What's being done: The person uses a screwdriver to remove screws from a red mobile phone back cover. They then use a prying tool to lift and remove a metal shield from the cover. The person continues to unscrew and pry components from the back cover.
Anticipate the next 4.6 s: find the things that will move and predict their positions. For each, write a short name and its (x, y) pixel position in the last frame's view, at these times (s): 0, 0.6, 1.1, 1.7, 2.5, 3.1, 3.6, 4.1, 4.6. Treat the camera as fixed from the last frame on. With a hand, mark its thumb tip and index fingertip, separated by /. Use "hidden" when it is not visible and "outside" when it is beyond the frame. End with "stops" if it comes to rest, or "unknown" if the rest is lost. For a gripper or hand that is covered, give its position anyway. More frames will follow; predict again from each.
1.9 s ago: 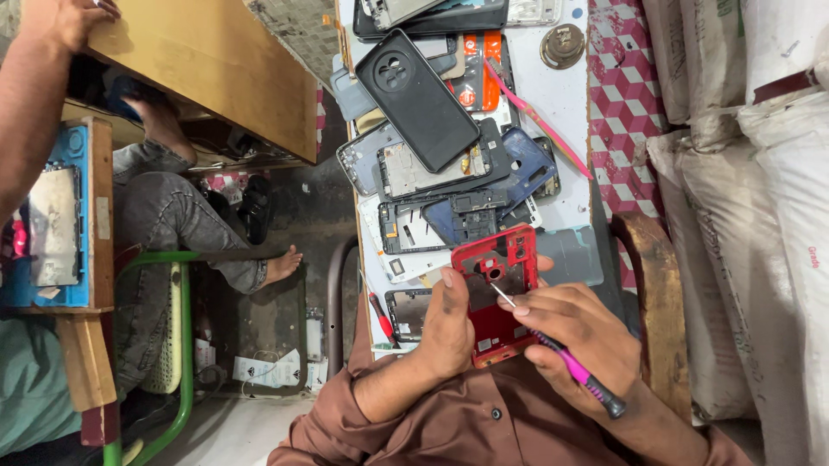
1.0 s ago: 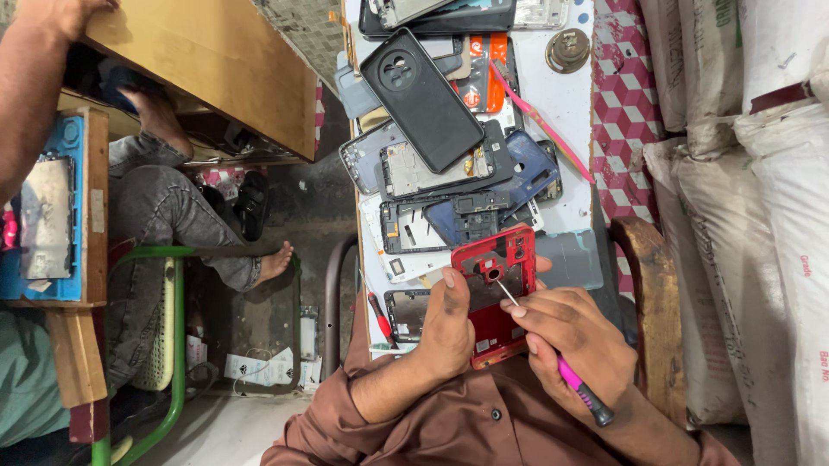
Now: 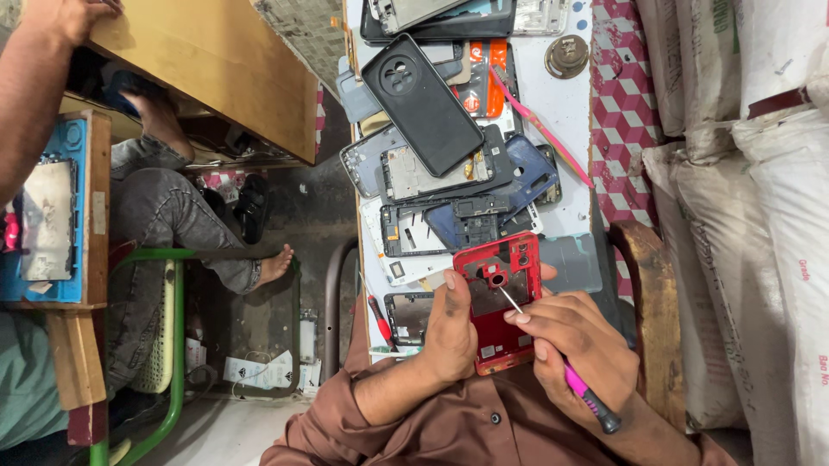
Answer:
left hand: (447, 274)/(500, 271) (447, 277)/(499, 275) (449, 271)/(498, 272) (446, 276)/(494, 276) (456, 288)/(496, 281) (457, 291)/(509, 280) (455, 286)/(500, 282) stops

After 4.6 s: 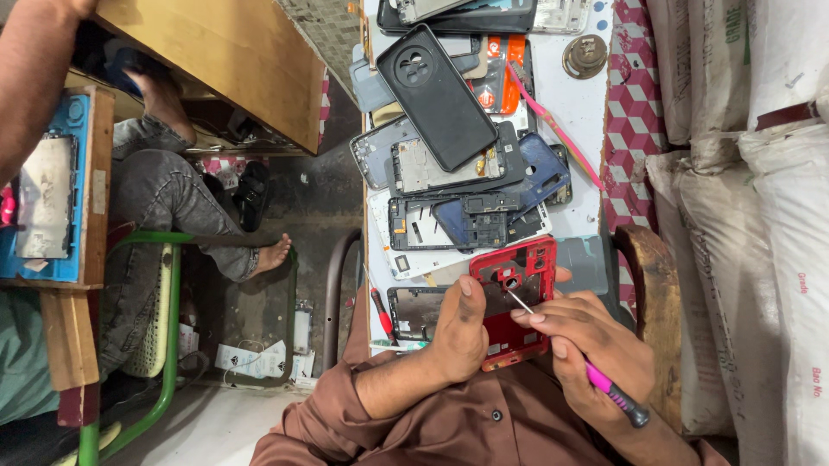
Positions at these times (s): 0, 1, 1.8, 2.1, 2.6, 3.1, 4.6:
red phone back cover: (514, 303) (512, 302) (509, 302) (507, 302) (512, 303) (514, 303) (479, 272)
pink and black screwdriver: (580, 362) (581, 362) (574, 365) (575, 366) (578, 360) (575, 363) (730, 247)
left hand: (466, 284)/(509, 275) (461, 277)/(512, 274) (463, 278)/(501, 284) (457, 279)/(496, 283) (463, 283)/(507, 286) (466, 282)/(517, 278) (415, 233)/(501, 222)
right hand: (554, 331)/(541, 316) (556, 329)/(541, 313) (545, 331)/(536, 322) (549, 335)/(536, 322) (556, 340)/(537, 316) (548, 331)/(535, 315) (736, 222)/(701, 216)

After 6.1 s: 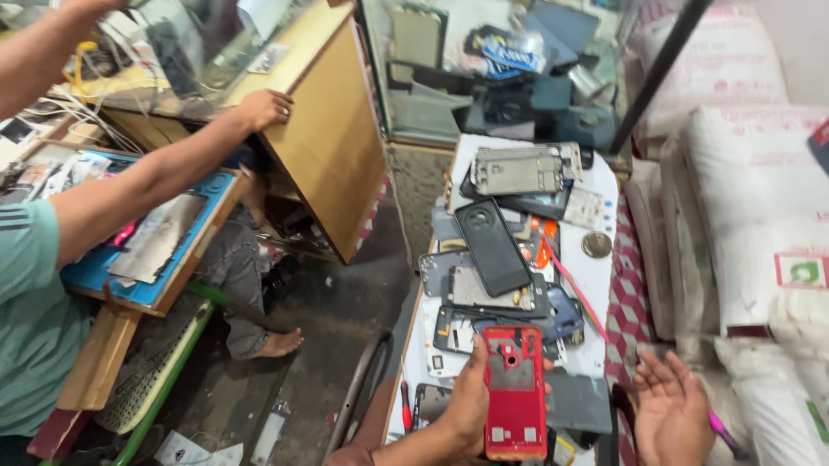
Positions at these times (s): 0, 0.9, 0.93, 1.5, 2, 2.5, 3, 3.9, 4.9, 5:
red phone back cover: (514, 391) (520, 394) (520, 394) (502, 375) (517, 373) (521, 334) (517, 320) stops
pink and black screwdriver: (712, 421) (685, 389) (685, 389) (700, 426) (574, 461) (565, 399) (548, 380) (538, 360) (531, 359) (542, 354)
left hand: (473, 334)/(533, 345) (473, 347)/(549, 358) (473, 346)/(549, 359) (463, 332)/(524, 337) (480, 328)/(531, 333) (510, 330)/(517, 308) (504, 308)/(503, 280) (502, 315)/(499, 278) (505, 315)/(494, 272) (505, 316)/(494, 272)
right hand: (693, 376)/(668, 357) (664, 354)/(654, 340) (663, 354)/(653, 339) (707, 395)/(677, 359) (542, 425)/(546, 398) (539, 371)/(539, 336) (534, 354)/(549, 335) (520, 337)/(528, 330) (513, 340)/(519, 327) (519, 334)/(525, 324)

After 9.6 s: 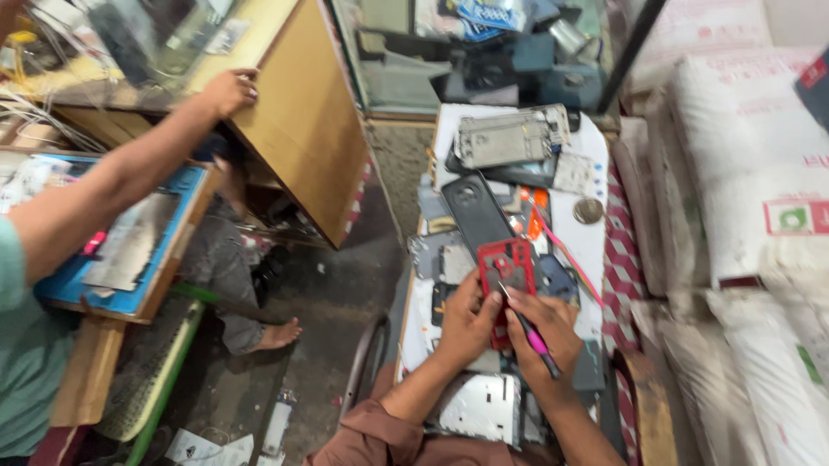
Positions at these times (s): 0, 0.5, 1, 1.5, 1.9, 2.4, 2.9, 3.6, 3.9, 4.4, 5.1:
red phone back cover: (509, 293) (512, 293) (513, 295) (516, 297) (518, 296) (513, 300) (513, 299) (514, 297) (515, 300) (512, 298) (525, 299)
pink and black screwdriver: (531, 333) (535, 329) (535, 331) (539, 328) (538, 334) (536, 340) (538, 337) (540, 342) (544, 344) (550, 342) (566, 338)
right hand: (509, 312)/(514, 298) (513, 313)/(518, 294) (514, 312)/(519, 295) (518, 311)/(523, 297) (518, 312)/(523, 300) (513, 319)/(519, 308) (514, 317)/(520, 306) (516, 319)/(522, 310) (518, 321)/(522, 311) (530, 316)/(526, 303) (547, 306)/(554, 296)

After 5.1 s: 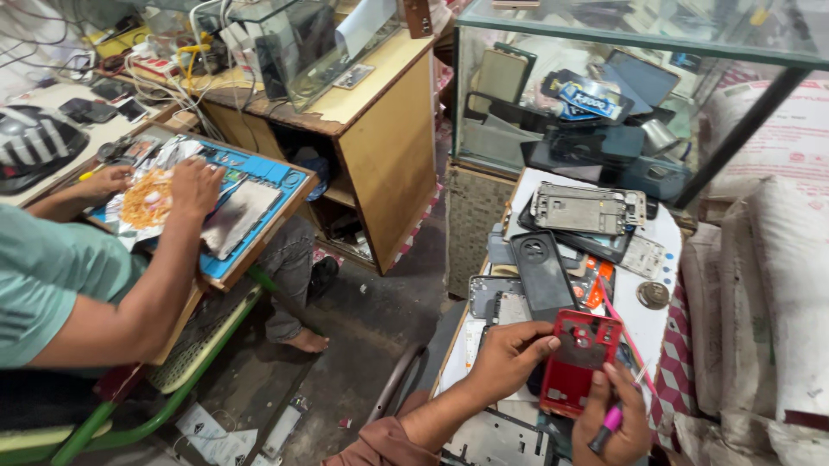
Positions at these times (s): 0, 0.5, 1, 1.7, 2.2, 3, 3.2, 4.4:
red phone back cover: (579, 364) hidden hidden (692, 386) (713, 376) (675, 390) (664, 379) (670, 374)
pink and black screwdriver: (615, 414) hidden hidden (736, 433) (741, 427) (710, 414) (694, 404) (701, 404)
left hand: (551, 338)/(561, 327) (433, 325)/(429, 286) (425, 361)/(425, 358) (425, 358)/(429, 350) (427, 353)/(430, 347) (431, 357)/(435, 350) (427, 355)/(429, 347) (423, 354)/(428, 345)

